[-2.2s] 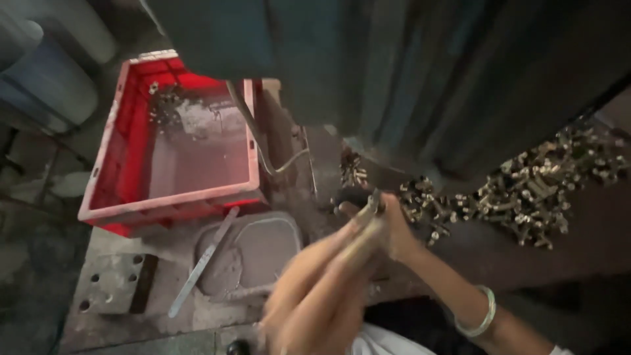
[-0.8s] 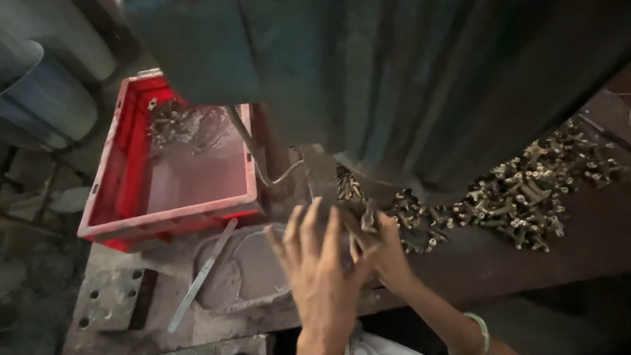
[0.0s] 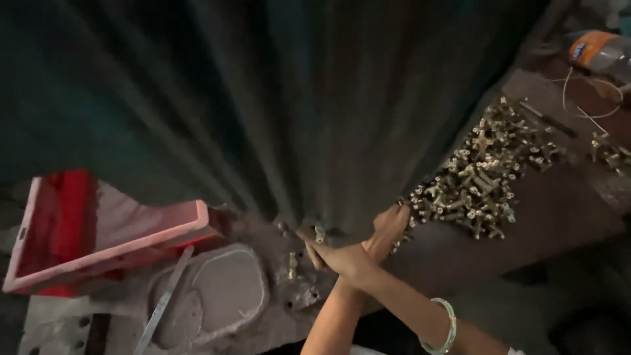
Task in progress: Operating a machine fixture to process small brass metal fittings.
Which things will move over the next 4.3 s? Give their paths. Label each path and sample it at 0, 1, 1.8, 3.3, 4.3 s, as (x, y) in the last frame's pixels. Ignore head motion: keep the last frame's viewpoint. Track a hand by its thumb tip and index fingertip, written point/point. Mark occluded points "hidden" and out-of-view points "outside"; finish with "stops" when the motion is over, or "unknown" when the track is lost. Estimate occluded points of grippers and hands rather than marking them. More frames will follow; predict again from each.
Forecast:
brass valve fitting: (319, 235) (322, 223) (333, 220) (332, 215) (342, 250)
left hand: (400, 213)/(397, 213) (327, 286)/(326, 265) (266, 310)/(264, 300) (300, 284)/(293, 276) (300, 275)/(299, 253)
right hand: (300, 229)/(313, 245) (299, 249)/(329, 260) (309, 217)/(322, 244) (304, 212)/(308, 225) (323, 248)/(322, 245)

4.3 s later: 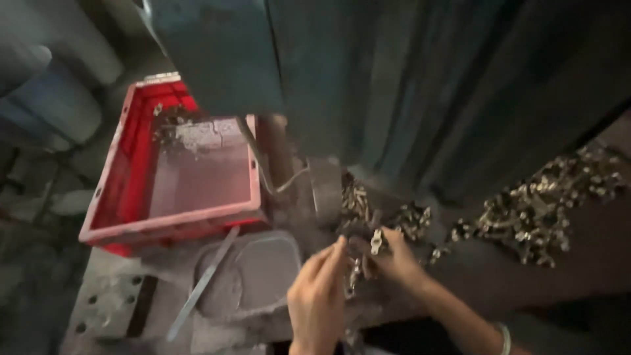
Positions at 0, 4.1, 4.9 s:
brass valve fitting: (354, 273) (365, 239) (387, 185)
right hand: (358, 236)/(357, 234) (363, 251)/(356, 236) (345, 211)/(362, 223)

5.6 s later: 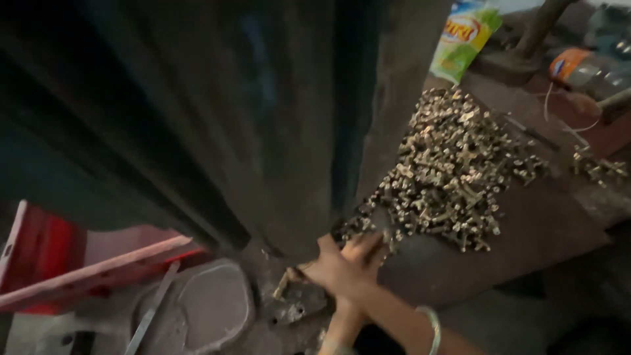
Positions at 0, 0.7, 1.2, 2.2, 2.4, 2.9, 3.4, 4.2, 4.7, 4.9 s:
brass valve fitting: (306, 242) (303, 241) (310, 235) (307, 242) (309, 237) (312, 240) (317, 235) (305, 252) (334, 346) (202, 256)
brass valve fitting: hidden (304, 300) (299, 285) stops
small brass plug: hidden hidden hidden (285, 309) (293, 297) hidden hidden hidden hidden hidden
left hand: (378, 258)/(377, 243) (305, 318)/(303, 288) (353, 300)/(354, 286) (276, 320)/(276, 313) (295, 312)/(288, 305) (291, 294)/(283, 291) (283, 302)/(273, 288) (288, 297)/(282, 272) (317, 352)/(315, 334) (219, 314)/(216, 296)
right hand: (283, 251)/(292, 236) (279, 263)/(312, 273) (283, 231)/(294, 240) (277, 234)/(287, 245) (278, 237)/(294, 248) (282, 235)/(296, 247) (286, 233)/(297, 256) (299, 262)/(301, 258) (349, 326)/(340, 303) (344, 294)/(340, 290)

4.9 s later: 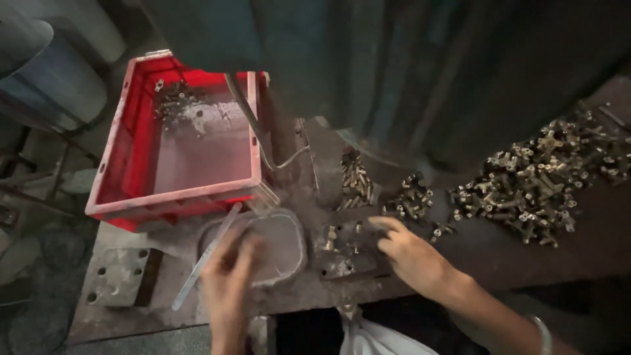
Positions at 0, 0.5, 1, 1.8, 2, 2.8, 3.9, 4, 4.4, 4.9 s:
brass valve fitting: (358, 235) (371, 202) stops
brass valve fitting: hidden hidden hidden (377, 289) (390, 257) (353, 248) stops
small brass plug: hidden hidden hidden hidden hidden hidden (286, 272) (302, 263) (343, 260) hidden
left hand: (272, 253)/(270, 237) (375, 219)/(363, 197) (421, 238)/(418, 227) (385, 290)/(383, 287) (381, 271)/(377, 243) (400, 247)/(398, 240) (276, 273)/(280, 264) (292, 278)/(294, 270) (342, 275)/(338, 264) (331, 245)/(321, 228)
right hand: (388, 262)/(384, 257) (377, 223)/(369, 209) (374, 212)/(366, 205) (376, 212)/(366, 209) (376, 211)/(369, 213) (374, 215)/(365, 210) stops

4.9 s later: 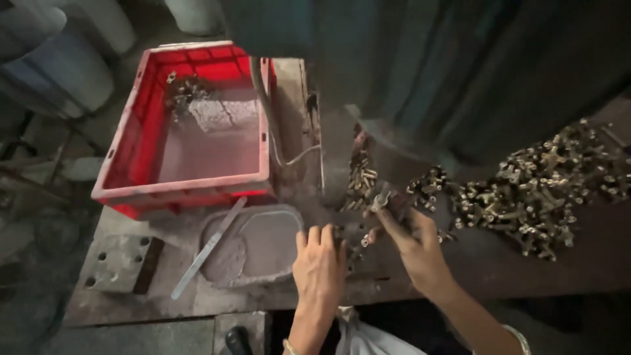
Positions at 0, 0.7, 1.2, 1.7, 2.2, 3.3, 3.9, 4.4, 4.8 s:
brass valve fitting: (381, 199) (381, 206) (373, 240) (255, 154) hidden hidden hidden hidden hidden
brass valve fitting: (362, 245) (362, 245) (362, 245) (362, 245) (379, 200) (377, 199) (380, 199) (378, 196) (382, 199)
brass valve fitting: hidden hidden hidden hidden hidden (397, 291) (373, 268) (351, 248) (351, 248)
yellowish brass cross fitting: (337, 235) (341, 248) (339, 240) (337, 232) stops
left hand: (338, 243)/(330, 225) (336, 250)/(324, 230) (341, 250)/(347, 226) (272, 225)/(271, 209) (380, 216)/(367, 190) (387, 276)/(384, 270) (356, 276)/(362, 242) (394, 248)/(394, 236) (285, 273)/(285, 258)
right hand: (382, 213)/(373, 209) (385, 217)/(374, 213) (383, 256)/(379, 240) (392, 266)/(382, 254) (383, 222)/(377, 211) (387, 210)/(380, 206) (388, 209)/(376, 210) (381, 213)/(370, 204) (384, 219)/(374, 208)

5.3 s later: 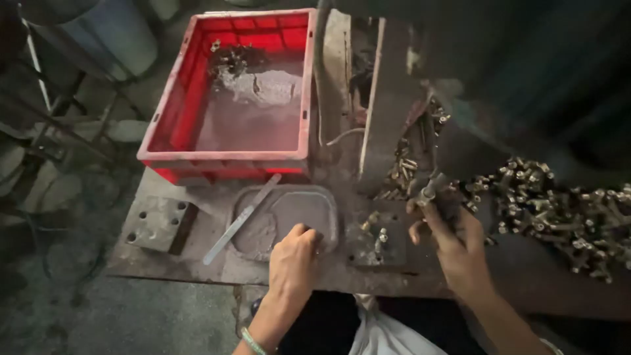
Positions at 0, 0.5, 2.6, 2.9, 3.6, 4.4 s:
brass valve fitting: (429, 191) (425, 191) (419, 191) (417, 189) (413, 184) (417, 193)
yellowish brass cross fitting: (370, 222) (370, 222) (370, 222) (370, 222) (370, 222) (369, 250)
small brass plug: (331, 251) (356, 251) hidden hidden hidden hidden
left hand: (312, 248)/(318, 238) (348, 261)/(349, 252) unknown

